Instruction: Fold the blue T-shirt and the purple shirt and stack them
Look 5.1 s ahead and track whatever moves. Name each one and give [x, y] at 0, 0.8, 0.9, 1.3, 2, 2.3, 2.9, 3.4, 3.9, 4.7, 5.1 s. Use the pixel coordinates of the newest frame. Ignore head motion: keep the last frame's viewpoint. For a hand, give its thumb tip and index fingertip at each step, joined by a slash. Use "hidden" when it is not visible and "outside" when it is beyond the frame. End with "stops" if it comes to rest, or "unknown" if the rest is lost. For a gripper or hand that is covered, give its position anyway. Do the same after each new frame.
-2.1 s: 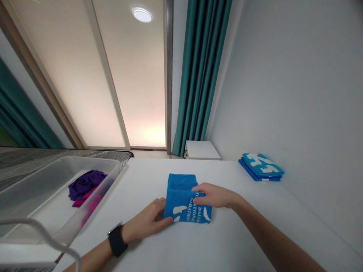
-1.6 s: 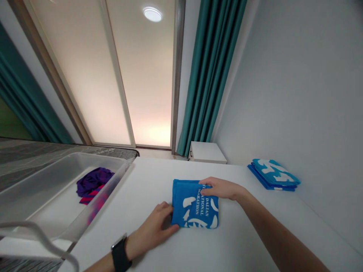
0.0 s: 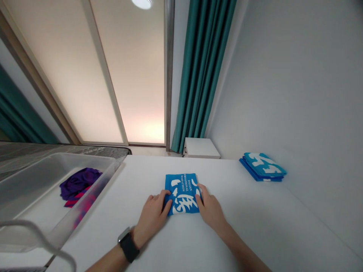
left hand: [171, 199]/[171, 197] [172, 209]/[175, 205] [171, 209]/[175, 207] [160, 191]/[164, 192] [162, 204]/[167, 194] [163, 200]/[167, 199] [160, 198]/[164, 198] [189, 202]/[190, 183] [192, 210]/[189, 183] [176, 193]/[179, 176] [199, 206]/[195, 180]
right hand: [199, 194]/[197, 186] [198, 195]/[192, 188] [197, 195]/[191, 188] [198, 186]/[190, 181] [181, 199]/[170, 191] [177, 204]/[170, 191] [193, 191]/[190, 179] [189, 181]/[191, 170] [196, 178]/[192, 172] [200, 179]/[197, 169] [205, 176]/[198, 168]

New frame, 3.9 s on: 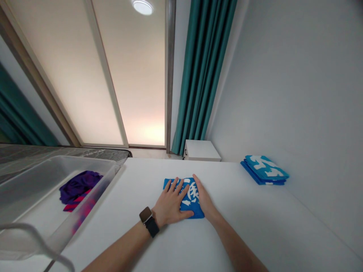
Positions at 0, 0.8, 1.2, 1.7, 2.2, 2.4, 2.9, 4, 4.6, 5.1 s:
left hand: [194, 215]/[190, 187] [177, 197]/[180, 180] [201, 210]/[196, 183] [196, 202]/[193, 181] [174, 208]/[175, 183] [175, 213]/[176, 183] [155, 181]/[159, 174] [161, 186]/[159, 173] [156, 182]/[162, 176] [163, 186]/[162, 173]
right hand: [198, 181]/[193, 175] [201, 182]/[198, 172] [206, 179]/[200, 171] [204, 179]/[198, 172] [185, 191]/[188, 179] [186, 194]/[188, 181] [205, 179]/[202, 174] [202, 181]/[196, 175] [202, 183]/[196, 176] [209, 179]/[204, 173]

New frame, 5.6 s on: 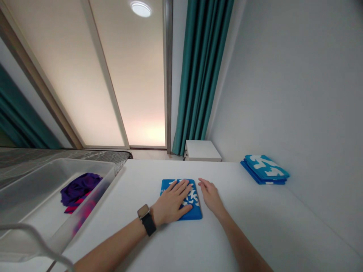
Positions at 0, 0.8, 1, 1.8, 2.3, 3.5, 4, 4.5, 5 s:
blue Dalian marathon T-shirt: [181, 199] [181, 199] [181, 200] [180, 199] [180, 201] [193, 198] [227, 205] [257, 213] [263, 201]
left hand: [192, 207]/[194, 187] [190, 207]/[192, 188] [189, 207]/[192, 188] [189, 173]/[186, 182] [186, 174]/[182, 183] [184, 182]/[183, 186] [218, 181]/[214, 190] [247, 184]/[242, 193] [251, 177]/[246, 185]
right hand: [202, 184]/[198, 180] [190, 178]/[194, 182] [187, 180]/[193, 184] [189, 174]/[193, 182] [188, 179]/[188, 183] [200, 184]/[196, 185] [235, 188]/[229, 188] [267, 195]/[259, 196] [272, 188]/[267, 186]

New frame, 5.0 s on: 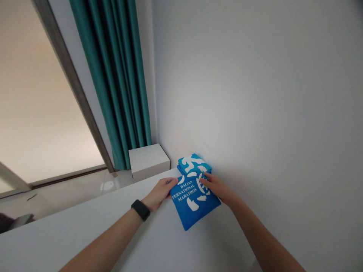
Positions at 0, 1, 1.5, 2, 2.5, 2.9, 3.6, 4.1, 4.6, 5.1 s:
blue Dalian marathon T-shirt: [194, 198] [197, 184] [195, 184] [195, 184] [198, 184] stops
left hand: [180, 182]/[181, 189] [182, 172]/[181, 177] [182, 170]/[182, 174] [186, 170]/[183, 174] [185, 170]/[184, 173] [211, 200]/[213, 185] [208, 207]/[215, 192] [198, 205]/[202, 189] [199, 213]/[205, 196] [186, 193]/[185, 176]
right hand: [198, 182]/[196, 181] [201, 172]/[202, 167] [213, 186]/[212, 178] [218, 193]/[214, 186] [223, 202]/[220, 191] [222, 217]/[222, 201] [215, 202]/[220, 189] [216, 187]/[209, 175] [198, 174]/[192, 167] [206, 191]/[200, 178]

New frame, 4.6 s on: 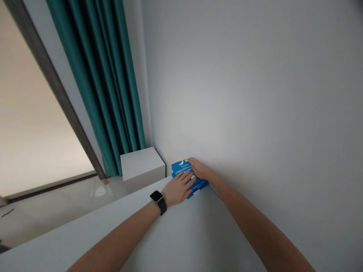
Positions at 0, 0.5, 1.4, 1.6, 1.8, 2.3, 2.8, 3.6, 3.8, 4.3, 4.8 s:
left hand: [193, 192]/[197, 179] [182, 179]/[180, 167] [200, 187]/[205, 178] [201, 188]/[204, 177] [198, 189]/[204, 179] [192, 176]/[189, 167] [191, 184]/[186, 169] [185, 205]/[186, 188] [185, 211]/[186, 192] [172, 222]/[175, 206] [131, 240]/[137, 235]
right hand: [190, 166]/[185, 161] [197, 176]/[192, 167] [208, 190]/[209, 177] [210, 191]/[210, 177] [209, 193]/[208, 177] [208, 191]/[208, 175] [209, 191]/[209, 176] [207, 197]/[204, 185] [204, 204]/[199, 192] [195, 215]/[188, 205] [161, 232]/[153, 223]

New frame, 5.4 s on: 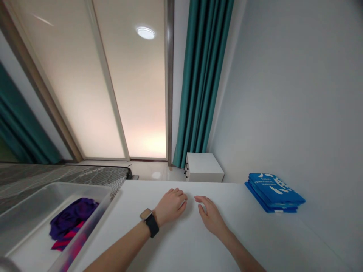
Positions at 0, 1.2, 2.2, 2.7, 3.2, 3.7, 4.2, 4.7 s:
purple shirt with pink pattern: [73, 221] [73, 221] [39, 249] [54, 217] [147, 204] [171, 224] [170, 226] [172, 218]
left hand: [185, 203]/[187, 203] [31, 248]/[38, 251] [25, 258]/[16, 226] [29, 224]/[46, 221] unknown
right hand: [200, 205]/[194, 199] [74, 222]/[64, 221] [35, 228]/[23, 237] [63, 198]/[72, 197] [146, 208]/[150, 205] [184, 214]/[184, 199] [190, 219]/[183, 208] [201, 206]/[198, 200]

